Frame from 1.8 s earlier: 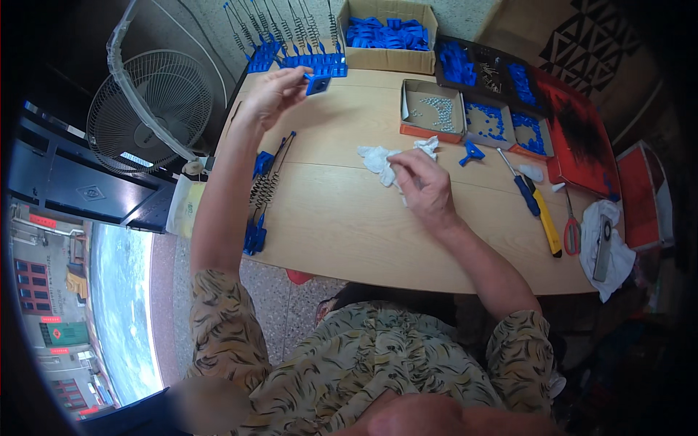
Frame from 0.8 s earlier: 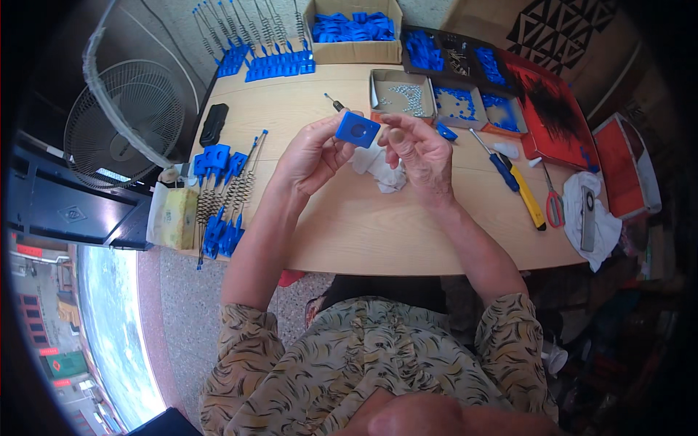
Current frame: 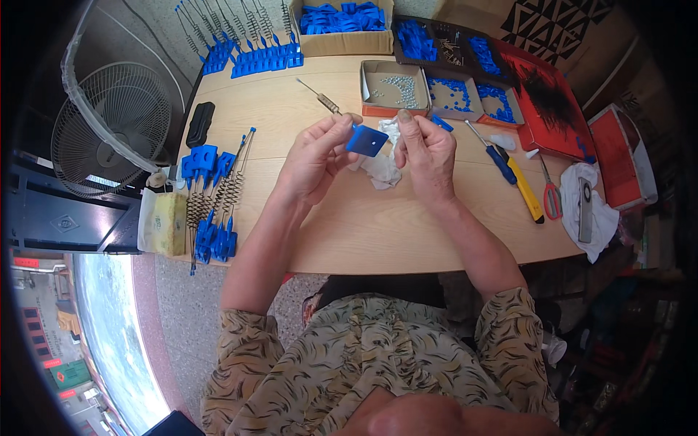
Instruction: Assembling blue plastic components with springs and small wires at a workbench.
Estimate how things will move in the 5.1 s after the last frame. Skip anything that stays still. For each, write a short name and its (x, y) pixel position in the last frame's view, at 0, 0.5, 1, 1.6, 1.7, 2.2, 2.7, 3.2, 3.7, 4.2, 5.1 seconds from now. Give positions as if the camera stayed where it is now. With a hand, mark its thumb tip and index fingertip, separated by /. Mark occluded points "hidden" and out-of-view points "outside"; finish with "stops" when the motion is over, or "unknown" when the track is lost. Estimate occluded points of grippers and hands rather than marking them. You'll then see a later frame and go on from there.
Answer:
spring wire assembly with blue base: (344, 120) (390, 138) (402, 128) (404, 129) (404, 129) (426, 114) (376, 144) (363, 148) (360, 152) (357, 151) (355, 170)
left hand: (346, 120)/(358, 124) (387, 167)/(389, 159) (386, 159)/(388, 151) (385, 158)/(384, 151) (385, 157)/(385, 152) (362, 129)/(382, 136) (324, 106)/(343, 98) (314, 100)/(322, 90) (340, 117)/(347, 106) (340, 121)/(343, 103) (325, 108)/(341, 111)
right hand: (398, 120)/(391, 132) (392, 116)/(384, 114) (408, 118)/(404, 113) (411, 118)/(408, 113) (410, 119)/(407, 114) (437, 106)/(430, 101) (383, 160)/(388, 140) (369, 157)/(369, 156) (366, 156)/(356, 163) (365, 160)/(358, 163) (360, 168)/(356, 181)

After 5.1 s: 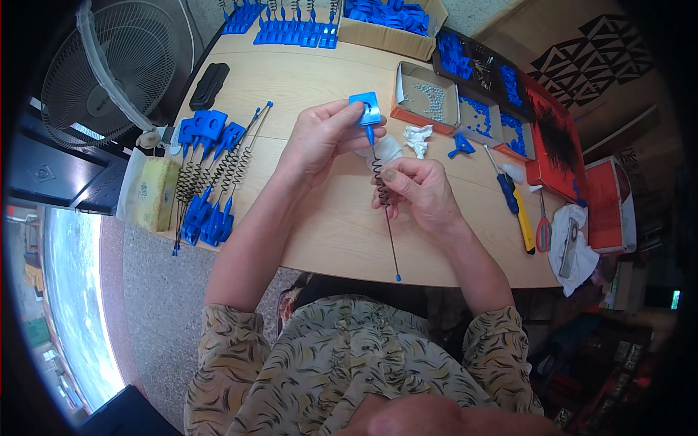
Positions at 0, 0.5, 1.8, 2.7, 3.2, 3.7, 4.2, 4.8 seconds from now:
spring wire assembly with blue base: (378, 172) (386, 201) (383, 202) (392, 187) (392, 180) (394, 183) (425, 163) (386, 173)
left hand: (363, 101)/(373, 107) (386, 129)/(395, 136) (386, 133)/(398, 139) (387, 127)/(395, 114) (371, 110)/(382, 106) (374, 110)/(388, 102) (379, 113)/(380, 84) (380, 113)/(383, 90)
right hand: (386, 172)/(377, 184) (403, 150)/(400, 155) (404, 147)/(399, 157) (410, 142)/(400, 155) (393, 163)/(382, 169) (390, 173)/(383, 168) (441, 150)/(410, 158) (378, 179)/(371, 165)

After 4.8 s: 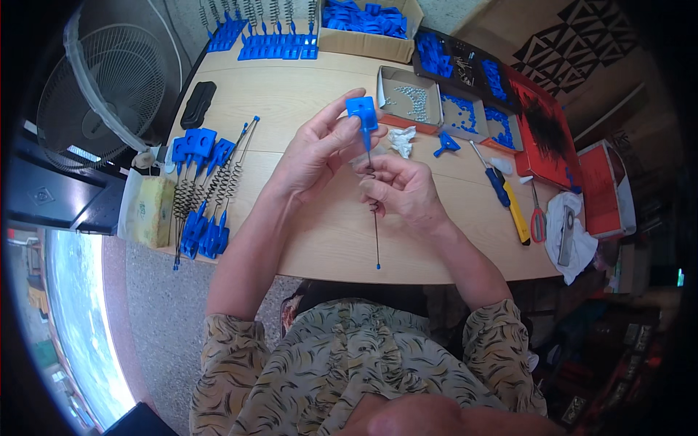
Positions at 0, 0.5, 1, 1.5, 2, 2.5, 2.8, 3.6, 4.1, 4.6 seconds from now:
spring wire assembly with blue base: (371, 177) (357, 199) (360, 214) (362, 215) (366, 215) stops
blue-handled screwdriver: (493, 175) (493, 175) (496, 179) (459, 195) (459, 196) (461, 201) (457, 198) stops
left hand: (358, 119)/(362, 96) (372, 138)/(379, 132) (383, 153)/(396, 140) (385, 153)/(400, 143) (392, 162)/(406, 148) (400, 172)/(408, 155) (397, 167)/(405, 149) (400, 167)/(407, 150) (397, 170)/(406, 154) (396, 173)/(406, 156)
right hand: (363, 183)/(356, 170) (511, 168)/(514, 160) (505, 190)/(503, 179) (467, 215)/(479, 195) (466, 214)/(476, 192) (465, 214)/(471, 201) (464, 208)/(464, 205) (462, 208)/(471, 200) (459, 205)/(464, 203) (460, 205)/(460, 204)

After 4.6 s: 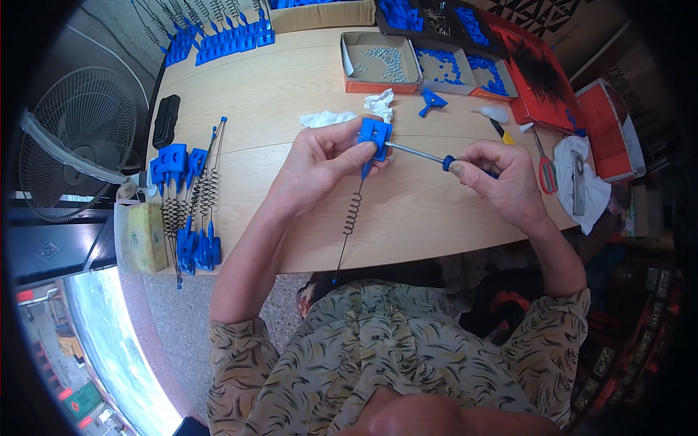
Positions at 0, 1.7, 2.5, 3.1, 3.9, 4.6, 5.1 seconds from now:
spring wire assembly with blue base: (356, 201) (374, 105) (346, 146) (354, 148) (358, 143) (276, 185) (239, 196)
blue-handled screwdriver: (448, 163) hidden (472, 134) stops
left hand: (376, 147)/(386, 125) (345, 112)/(346, 90) (305, 90)/(306, 78) (337, 104)/(321, 74) (340, 101)/(322, 72) (187, 247)/(172, 233) (208, 257)/(186, 241)
right hand: (455, 170)/(457, 168) (376, 109)/(372, 87) (361, 163)/(360, 166) (366, 173)/(371, 172) (371, 165)/(376, 164) (313, 160)/(298, 151) (262, 175)/(239, 172)

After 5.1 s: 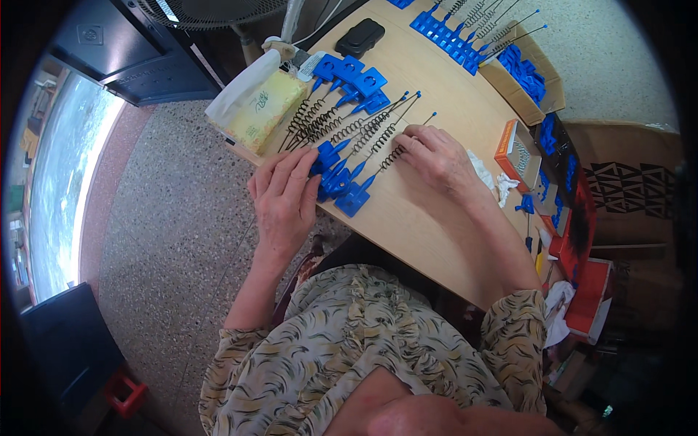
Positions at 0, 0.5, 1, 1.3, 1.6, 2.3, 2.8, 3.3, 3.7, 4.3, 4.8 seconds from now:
spring wire assembly with blue base: (390, 159) (387, 156) (395, 151) (408, 155) (423, 160) stops
bunch of blue spring assemblies: (364, 146) (365, 150) (381, 150) (398, 148) (409, 152) stops
bunch of blue spring assemblies: (320, 116) (320, 116) (320, 116) (320, 116) (320, 116) (332, 106) (384, 133) (379, 130) (384, 135) (310, 101) (303, 103)
left hand: (314, 179)/(314, 151) (341, 196)/(330, 153) (386, 208)/(374, 157) (398, 196)/(394, 154) (371, 163)/(366, 122) (323, 124)/(329, 92) (379, 154)/(379, 111) (378, 148)/(374, 100) (388, 152)/(385, 111) (318, 111)/(308, 96) (323, 109)/(317, 105)
right hand: (410, 158)/(401, 141) (412, 158)/(406, 135) (418, 169)/(404, 159) (420, 165)/(410, 153) (427, 168)/(428, 150) (433, 168)/(434, 146) (461, 114)/(437, 97) (450, 117)/(436, 105) (459, 114)/(439, 97) (454, 149)/(441, 139) (440, 166)/(426, 159)

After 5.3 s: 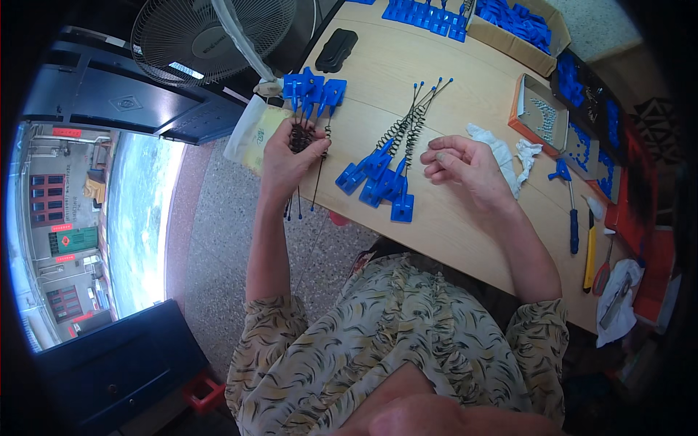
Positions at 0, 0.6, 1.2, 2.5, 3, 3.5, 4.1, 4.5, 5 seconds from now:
bunch of blue spring assemblies: (396, 143) (396, 143) (396, 143) (394, 160) (373, 183) (263, 269) (347, 214) (344, 195) (338, 176)
bunch of blue spring assemblies: (301, 131) (313, 130) (316, 126) (396, 123) (381, 149) (250, 240) (346, 197) (348, 177) (340, 169)
spring wire assembly with blue base: (326, 136) (329, 130) (337, 125) hidden hidden hidden hidden hidden hidden
left hand: (327, 138)/(316, 130) (329, 144)/(313, 132) (334, 135)/(324, 124) (422, 143)/(380, 110) (412, 169)/(393, 132) (274, 263)/(271, 231) (356, 198)/(356, 196) (362, 170)/(358, 167) (350, 184)/(339, 178)
right hand: (442, 155)/(431, 147) (442, 154)/(430, 148) (442, 154)/(430, 148) (426, 160)/(410, 156) (418, 178)/(396, 165) (317, 269)/(297, 249) (423, 201)/(409, 195) (420, 209)/(414, 206) (413, 215)/(417, 210)

